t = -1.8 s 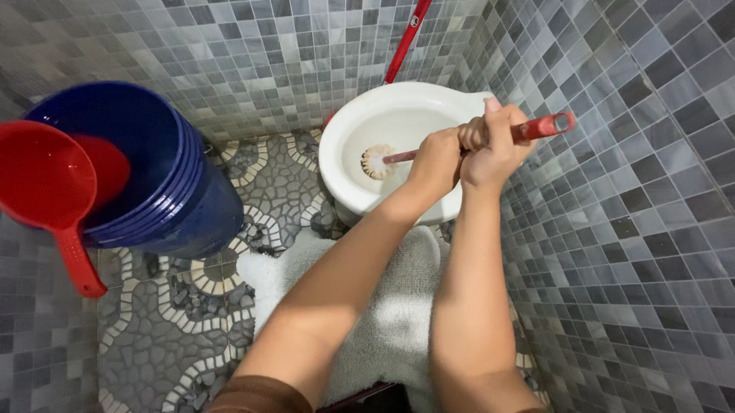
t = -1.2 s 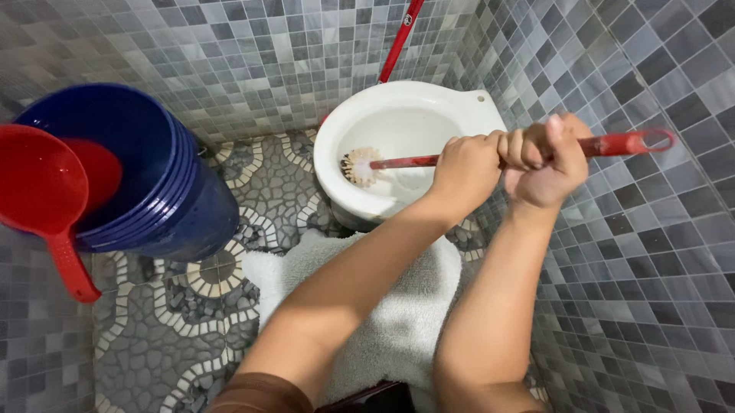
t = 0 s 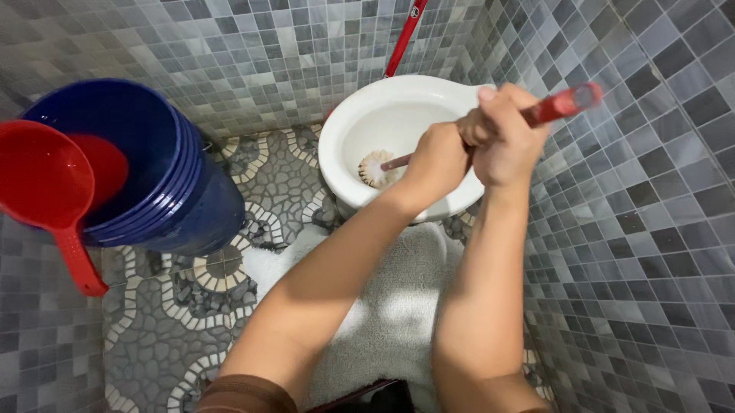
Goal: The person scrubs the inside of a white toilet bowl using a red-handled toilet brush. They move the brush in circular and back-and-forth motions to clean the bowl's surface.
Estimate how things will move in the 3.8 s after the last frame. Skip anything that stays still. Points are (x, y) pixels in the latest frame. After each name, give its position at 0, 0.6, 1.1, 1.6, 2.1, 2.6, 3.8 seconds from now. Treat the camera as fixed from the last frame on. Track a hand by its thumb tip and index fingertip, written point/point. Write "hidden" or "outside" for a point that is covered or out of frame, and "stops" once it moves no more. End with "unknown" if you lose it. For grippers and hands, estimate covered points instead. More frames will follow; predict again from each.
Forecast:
red-handled toilet brush: (457, 140) (435, 134) (432, 134) (433, 133) (430, 133) (438, 140) (434, 133)
left hand: (468, 146)/(471, 144) (456, 140)/(455, 128) (448, 137)/(448, 136) (458, 140)/(458, 126) (447, 137)/(446, 139) (455, 144)/(455, 137) (455, 146)/(456, 137)
right hand: (490, 94)/(504, 127) (424, 106)/(444, 130) (435, 84)/(452, 117) (426, 93)/(446, 122) (433, 91)/(452, 125) (433, 102)/(449, 131) (435, 93)/(450, 128)

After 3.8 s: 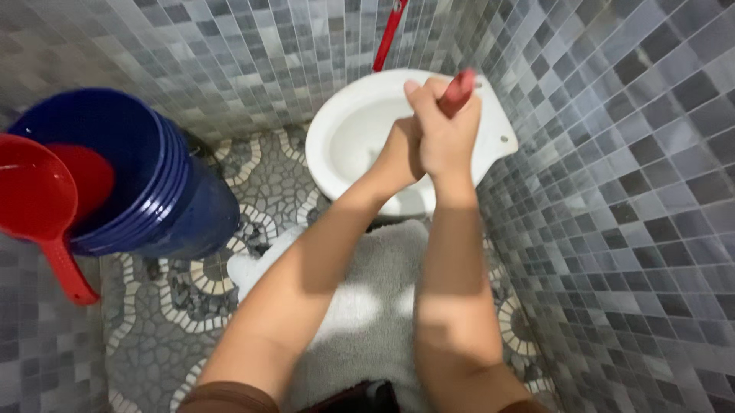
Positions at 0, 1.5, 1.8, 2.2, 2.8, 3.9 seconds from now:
red-handled toilet brush: (417, 128) (418, 133) (418, 132) (444, 138) (414, 117) (410, 107)
left hand: (442, 141)/(442, 131) (442, 141)/(441, 132) (441, 138)/(437, 130) (464, 142)/(463, 134) (444, 114)/(435, 113) (443, 105)/(437, 104)
right hand: (412, 87)/(430, 123) (439, 88)/(439, 121) (424, 89)/(433, 127) (501, 94)/(503, 130) (459, 96)/(461, 132) (427, 99)/(427, 133)

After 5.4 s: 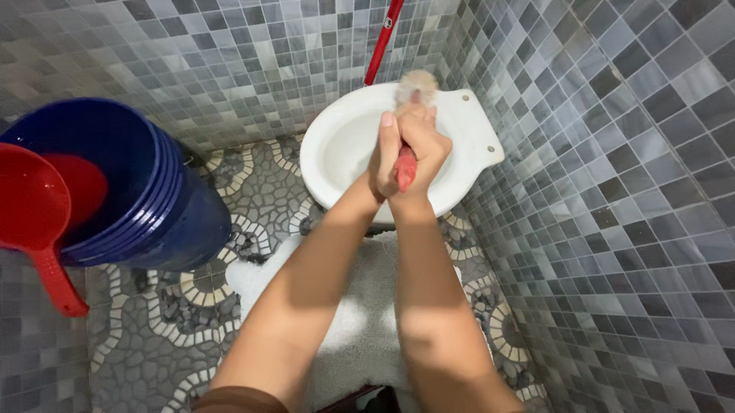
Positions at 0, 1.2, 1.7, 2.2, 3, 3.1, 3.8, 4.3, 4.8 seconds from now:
red-handled toilet brush: (412, 126) (397, 130) (395, 131) (444, 129) (429, 125) (428, 124) (435, 132) (444, 131) (440, 137)
left hand: (400, 125)/(420, 138) (414, 120)/(403, 133) (417, 122)/(408, 129) (459, 124)/(456, 121) (454, 119)/(447, 118) (453, 118)/(445, 118) (458, 132)/(458, 133) (463, 126)/(455, 129) (459, 135)/(458, 136)
right hand: (388, 116)/(396, 144) (395, 118)/(391, 143) (412, 110)/(406, 151) (461, 110)/(453, 144) (427, 113)/(434, 143) (424, 115)/(430, 145) (513, 108)/(507, 142) (445, 116)/(444, 143) (524, 108)/(515, 145)

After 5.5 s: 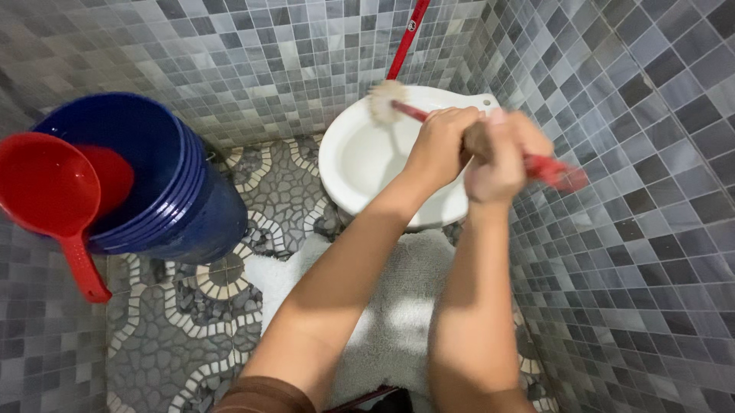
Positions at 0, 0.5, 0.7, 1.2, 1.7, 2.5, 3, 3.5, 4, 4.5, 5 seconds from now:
red-handled toilet brush: (465, 135) (446, 133) (442, 130) (445, 133) (455, 139) (429, 131) (448, 135) (448, 138) (433, 134) (432, 136) (412, 119)
left hand: (472, 134)/(471, 131) (459, 136)/(452, 132) (459, 132)/(449, 131) (467, 127)/(458, 138) (468, 142)/(464, 142) (410, 117)/(440, 137) (458, 136)/(452, 135) (460, 130)/(449, 136) (455, 122)/(443, 133) (454, 128)/(445, 136) (434, 120)/(419, 134)
right hand: (499, 115)/(495, 147) (481, 115)/(480, 150) (451, 114)/(456, 150) (428, 119)/(427, 141) (515, 117)/(509, 155) (393, 118)/(410, 148) (488, 114)/(483, 148) (464, 121)/(455, 142) (423, 119)/(428, 142) (478, 128)/(480, 161) (386, 117)/(389, 134)

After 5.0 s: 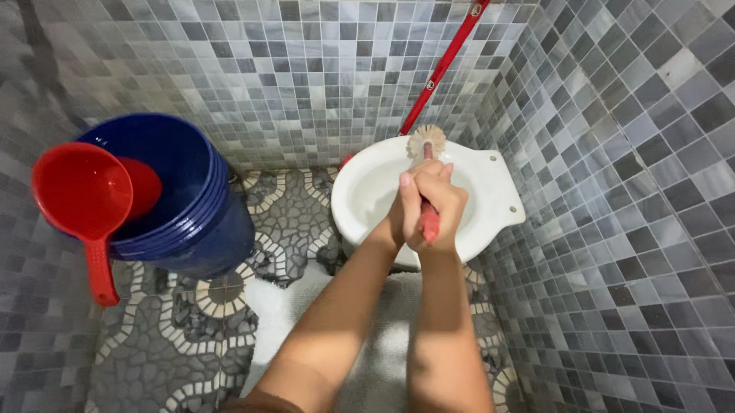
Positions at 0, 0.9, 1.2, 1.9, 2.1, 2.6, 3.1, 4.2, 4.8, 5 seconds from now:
red-handled toilet brush: (428, 179) (438, 186) (441, 187) (451, 195) (451, 200) (449, 193) (451, 197) (444, 194) (445, 195) (432, 191)
left hand: (448, 180)/(433, 191) (455, 174)/(445, 187) (460, 179)/(445, 192) (468, 189)/(463, 194) (466, 199)/(466, 201) (469, 183)/(453, 196) (466, 187)/(455, 192) (458, 186)/(447, 191) (459, 184)/(449, 191) (452, 180)/(446, 192)
right hand: (407, 178)/(409, 192) (470, 184)/(473, 211) (434, 184)/(439, 205) (490, 193)/(489, 222) (509, 194)/(509, 224) (426, 189)/(433, 206) (468, 189)/(471, 218) (460, 188)/(460, 214) (467, 187)/(467, 213) (414, 190)/(424, 208)

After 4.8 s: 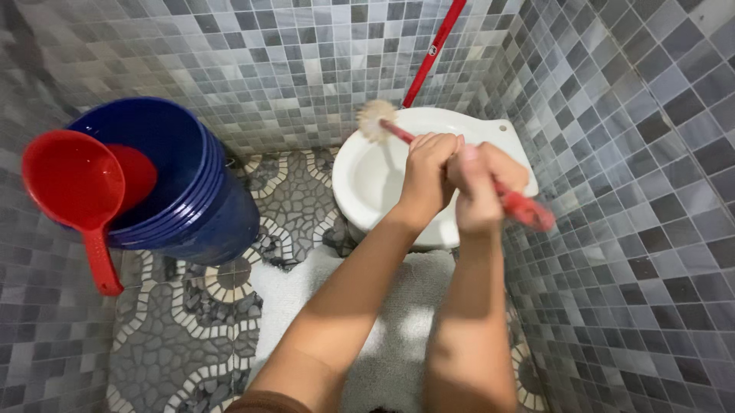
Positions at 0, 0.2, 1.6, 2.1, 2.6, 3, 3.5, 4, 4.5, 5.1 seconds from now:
red-handled toilet brush: (446, 162) (432, 158) (436, 155) (450, 163) (438, 160) (444, 160) (444, 161) (432, 153) (431, 155) (417, 155)
left hand: (461, 149)/(451, 158) (454, 144)/(447, 159) (425, 149)/(450, 157) (466, 158)/(463, 163) (457, 142)/(444, 157) (465, 151)/(454, 163) (462, 155)/(456, 160) (418, 143)/(453, 147) (450, 140)/(440, 152) (435, 147)/(434, 158)
right hand: (470, 150)/(471, 180) (410, 157)/(422, 177) (393, 149)/(418, 176) (497, 158)/(494, 186) (434, 160)/(435, 181) (414, 151)/(420, 169) (495, 150)/(494, 182) (378, 154)/(397, 177) (449, 144)/(452, 176) (387, 163)/(400, 183)

